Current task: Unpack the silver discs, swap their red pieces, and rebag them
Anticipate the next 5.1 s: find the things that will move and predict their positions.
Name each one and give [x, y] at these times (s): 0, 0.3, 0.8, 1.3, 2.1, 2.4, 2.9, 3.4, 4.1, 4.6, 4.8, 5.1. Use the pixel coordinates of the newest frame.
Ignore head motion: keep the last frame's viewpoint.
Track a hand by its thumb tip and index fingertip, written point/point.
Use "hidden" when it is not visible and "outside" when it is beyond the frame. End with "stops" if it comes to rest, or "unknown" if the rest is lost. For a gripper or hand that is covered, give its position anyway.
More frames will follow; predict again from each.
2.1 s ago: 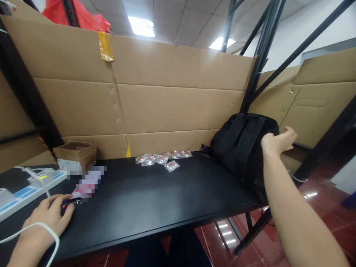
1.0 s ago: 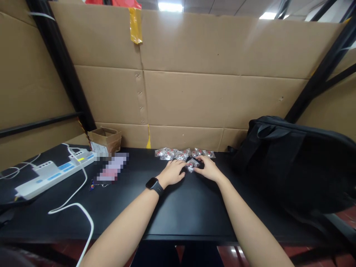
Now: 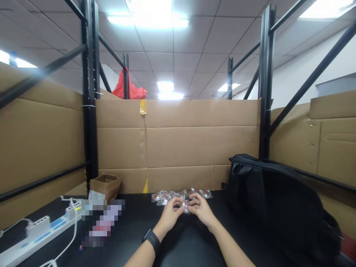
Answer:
small clear plastic bag: [186, 205] [182, 202] [182, 203] [186, 201] [183, 205] [185, 202] [193, 210] [200, 206] [185, 202] [166, 194] hidden hidden
silver disc with red piece: hidden hidden hidden hidden hidden hidden [192, 208] [197, 214] [195, 216] stops
left hand: [185, 206]/[182, 202] [183, 200]/[179, 204] [180, 205]/[178, 202] [186, 204]/[185, 205] [174, 200]/[180, 198] [173, 197]/[174, 195] [178, 215]/[181, 212] [180, 216]/[183, 215] [185, 206]/[178, 196] [164, 201]/[158, 189] unknown
right hand: [186, 206]/[190, 197] [184, 213]/[186, 196] [183, 211]/[183, 201] [186, 203]/[187, 197] [185, 202]/[183, 204] [187, 199]/[186, 207] [192, 199]/[194, 203] [200, 193]/[201, 196] [187, 200]/[195, 201] [190, 195]/[193, 197] stops

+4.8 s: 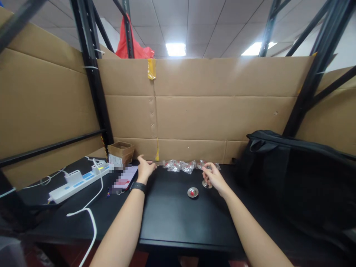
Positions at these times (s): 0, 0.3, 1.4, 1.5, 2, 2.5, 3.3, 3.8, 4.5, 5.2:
right hand: [203, 167]/[205, 168] [203, 167]/[204, 167] [199, 174]/[201, 176] [199, 174]/[201, 176] [198, 176]/[201, 178] [199, 177]/[199, 176] [199, 177]/[199, 172] [200, 177]/[199, 170] [199, 178]/[197, 176] [199, 179]/[197, 179]

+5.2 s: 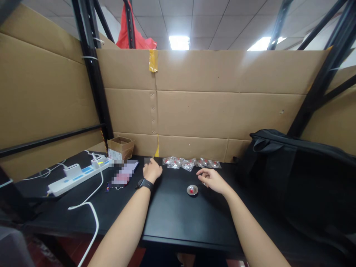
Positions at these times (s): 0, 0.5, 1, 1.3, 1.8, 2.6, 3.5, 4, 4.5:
small clear plastic bag: [174, 164] [174, 164] [174, 164] [174, 164] [174, 164] [179, 166] [191, 173] [193, 167] [193, 170]
left hand: [159, 167]/[153, 162] [152, 168]/[153, 166] [156, 171]/[159, 166] [154, 168]/[154, 165] [173, 171]/[177, 162] [176, 161]/[177, 162] [190, 167]/[190, 165] [191, 169]/[190, 162] [191, 168]/[187, 159]
right hand: [199, 177]/[197, 177] [198, 177]/[197, 178] [198, 176]/[197, 177] [198, 177]/[197, 177] [199, 175]/[198, 176] [191, 175]/[189, 173] [192, 174]/[193, 169] [198, 165]/[197, 167] [198, 166]/[200, 162]

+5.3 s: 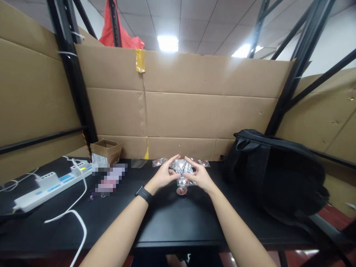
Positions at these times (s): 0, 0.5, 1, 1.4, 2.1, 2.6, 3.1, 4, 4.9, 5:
small clear plastic bag: [182, 168] [186, 169] [175, 161] [144, 154] [137, 160] stops
left hand: [181, 175]/[180, 156] [186, 179]/[186, 163] [174, 166]/[175, 166] [143, 158]/[142, 158] [139, 166]/[136, 167] [147, 166]/[144, 161] [144, 165]/[140, 161] [144, 166]/[140, 165] [145, 163]/[143, 161] [150, 164]/[148, 159]
right hand: [185, 175]/[185, 158] [186, 173]/[191, 155] [190, 164]/[193, 158] [190, 165]/[193, 158] [186, 172]/[187, 164] [186, 173]/[186, 165] [186, 173]/[186, 165] [186, 176]/[185, 168] stops

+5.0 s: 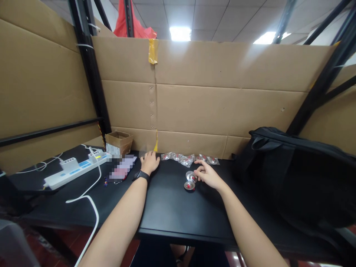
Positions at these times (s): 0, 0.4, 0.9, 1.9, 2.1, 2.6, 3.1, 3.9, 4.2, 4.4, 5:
small clear plastic bag: [166, 156] [166, 156] [165, 155] [163, 155] [176, 154] [189, 157] [192, 157] [194, 169] [192, 174] [194, 164] [195, 165]
left hand: [159, 157]/[158, 153] [164, 160]/[165, 154] [166, 159]/[167, 156] [165, 157]/[165, 156] [179, 156]/[177, 153] [193, 163]/[186, 163] [187, 159]/[184, 156] [193, 166]/[191, 161] [191, 163]/[189, 159] [192, 167]/[191, 161] [191, 162]/[190, 164]
right hand: [195, 172]/[194, 164] [195, 172]/[194, 165] [194, 172]/[195, 162] [195, 170]/[195, 164] [193, 169]/[191, 167] [191, 166]/[192, 166] [202, 162]/[205, 164] [196, 166]/[195, 166] [196, 167]/[196, 168] [199, 163]/[199, 164] [201, 160]/[202, 155]

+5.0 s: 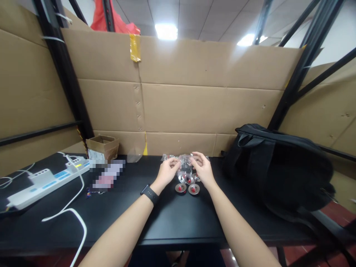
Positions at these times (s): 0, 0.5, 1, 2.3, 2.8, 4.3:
small clear plastic bag: [185, 165] [183, 168] [191, 157] [132, 155] [131, 154] [134, 155]
left hand: [182, 162]/[181, 164] [182, 167]/[181, 165] [173, 161]/[175, 150] [143, 160]/[139, 156] [141, 161]/[136, 157] [170, 168]/[173, 159]
right hand: [191, 159]/[192, 154] [187, 165]/[188, 160] [195, 160]/[198, 155] [187, 168]/[185, 165] [185, 171]/[184, 169] [188, 167]/[188, 166]

